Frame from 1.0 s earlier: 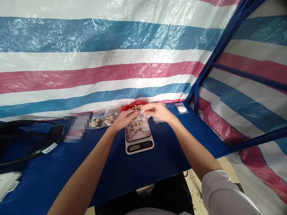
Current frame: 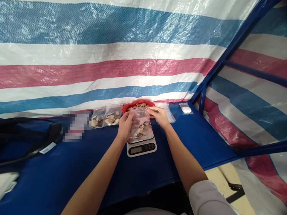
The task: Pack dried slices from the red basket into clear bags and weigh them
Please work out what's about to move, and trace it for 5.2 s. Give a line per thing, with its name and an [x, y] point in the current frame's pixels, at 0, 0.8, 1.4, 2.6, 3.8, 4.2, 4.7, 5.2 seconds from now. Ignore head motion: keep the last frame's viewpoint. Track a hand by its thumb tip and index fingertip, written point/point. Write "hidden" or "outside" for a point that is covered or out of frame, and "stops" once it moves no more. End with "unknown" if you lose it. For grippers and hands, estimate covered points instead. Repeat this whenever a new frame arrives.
left hand: [136, 111]/[136, 114] [134, 115]/[134, 117] [132, 114]/[131, 116] [137, 116]/[136, 117] [139, 117]/[137, 116] stops
right hand: [146, 110]/[146, 109] [146, 113]/[145, 115] [146, 113]/[146, 114] [145, 113]/[145, 115] [145, 115]/[144, 116] stops

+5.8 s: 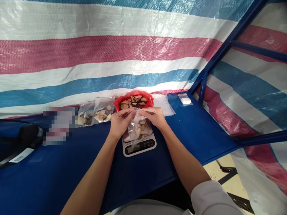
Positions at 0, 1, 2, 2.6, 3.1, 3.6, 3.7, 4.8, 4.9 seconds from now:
clear zip bag filled with dried slices: [139, 126] [141, 126] [140, 123] [129, 121] [98, 107] [92, 112] [94, 113] [102, 111] [102, 111]
left hand: [136, 112]/[136, 113] [134, 111]/[133, 112] [131, 109]/[131, 112] [116, 103]/[120, 106] [82, 105]/[86, 103] [84, 113]/[86, 107] [86, 114]/[88, 108] [102, 117]/[104, 111] [106, 119]/[108, 113]
right hand: [140, 112]/[138, 114] [140, 110]/[139, 110] [145, 105]/[143, 106] [130, 114]/[130, 110] [99, 102]/[97, 101] [87, 108]/[86, 103] [90, 109]/[88, 104] [120, 118]/[114, 114] [134, 117]/[129, 112]

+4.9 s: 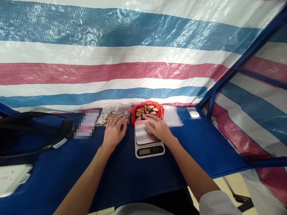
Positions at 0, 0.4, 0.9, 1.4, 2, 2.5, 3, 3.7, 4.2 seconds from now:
clear zip bag: hidden hidden [171, 114] [171, 114] [171, 114] [171, 116] [163, 123] [150, 125] [144, 126]
left hand: [125, 122]/[126, 117] [130, 131]/[131, 125] [131, 134]/[131, 127] [132, 134]/[132, 127] [132, 135]/[132, 127] [132, 134]/[132, 128] [143, 122]/[143, 120] [142, 117]/[140, 116] [146, 117]/[144, 119]
right hand: [148, 122]/[143, 118] [167, 128]/[166, 122] unknown

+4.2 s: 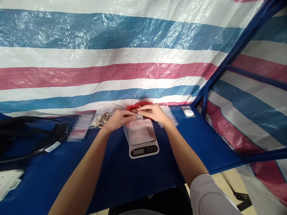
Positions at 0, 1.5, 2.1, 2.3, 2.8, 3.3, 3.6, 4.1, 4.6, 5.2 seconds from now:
clear zip bag: [137, 127] [138, 125] [139, 124] [140, 124] [140, 124] [140, 124] [140, 125] [142, 123] [138, 123] [128, 122]
left hand: [138, 117]/[136, 119] [139, 112]/[137, 119] [139, 114]/[137, 109] [145, 118]/[137, 104] [148, 121]/[136, 104] [146, 121]/[140, 109] [146, 121]/[141, 110] [146, 126]/[141, 108] [145, 120]/[140, 109] [138, 114]/[133, 106]
right hand: [139, 114]/[136, 111] [139, 115]/[142, 119] [143, 115]/[144, 117] [143, 114]/[143, 116] [141, 115]/[141, 117] [145, 110]/[143, 111] [139, 116]/[139, 119] [141, 114]/[140, 115] [140, 112]/[139, 113] [146, 110]/[145, 111]

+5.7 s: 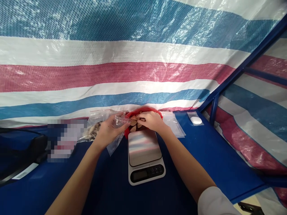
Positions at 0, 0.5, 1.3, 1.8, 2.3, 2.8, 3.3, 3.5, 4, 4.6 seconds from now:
clear zip bag: [117, 133] [118, 135] [121, 134] [129, 134] [130, 137] stops
handful of dried slices: hidden hidden [138, 122] [143, 118] [139, 123] [140, 123] [139, 121] [139, 121] [139, 123] hidden
left hand: [130, 123]/[125, 114] [131, 123]/[126, 115] [134, 125]/[129, 114] [140, 129]/[136, 115] [143, 130]/[140, 117] [142, 130]/[138, 117] [142, 130]/[139, 115] [142, 130]/[139, 115] [144, 131]/[140, 115] [142, 129]/[138, 114]
right hand: [138, 120]/[136, 120] [132, 123]/[132, 119] [137, 121]/[137, 121] [142, 118]/[141, 119] [141, 121]/[140, 125] [140, 121]/[138, 120] [140, 125]/[136, 120] [141, 125]/[137, 118] [140, 123]/[138, 120] [137, 125]/[133, 123]

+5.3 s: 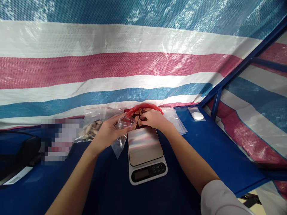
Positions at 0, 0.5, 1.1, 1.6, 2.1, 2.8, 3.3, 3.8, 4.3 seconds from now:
right hand: [141, 122]/[142, 124] [139, 122]/[140, 124] [137, 121]/[136, 121] [135, 122]/[132, 124] unknown

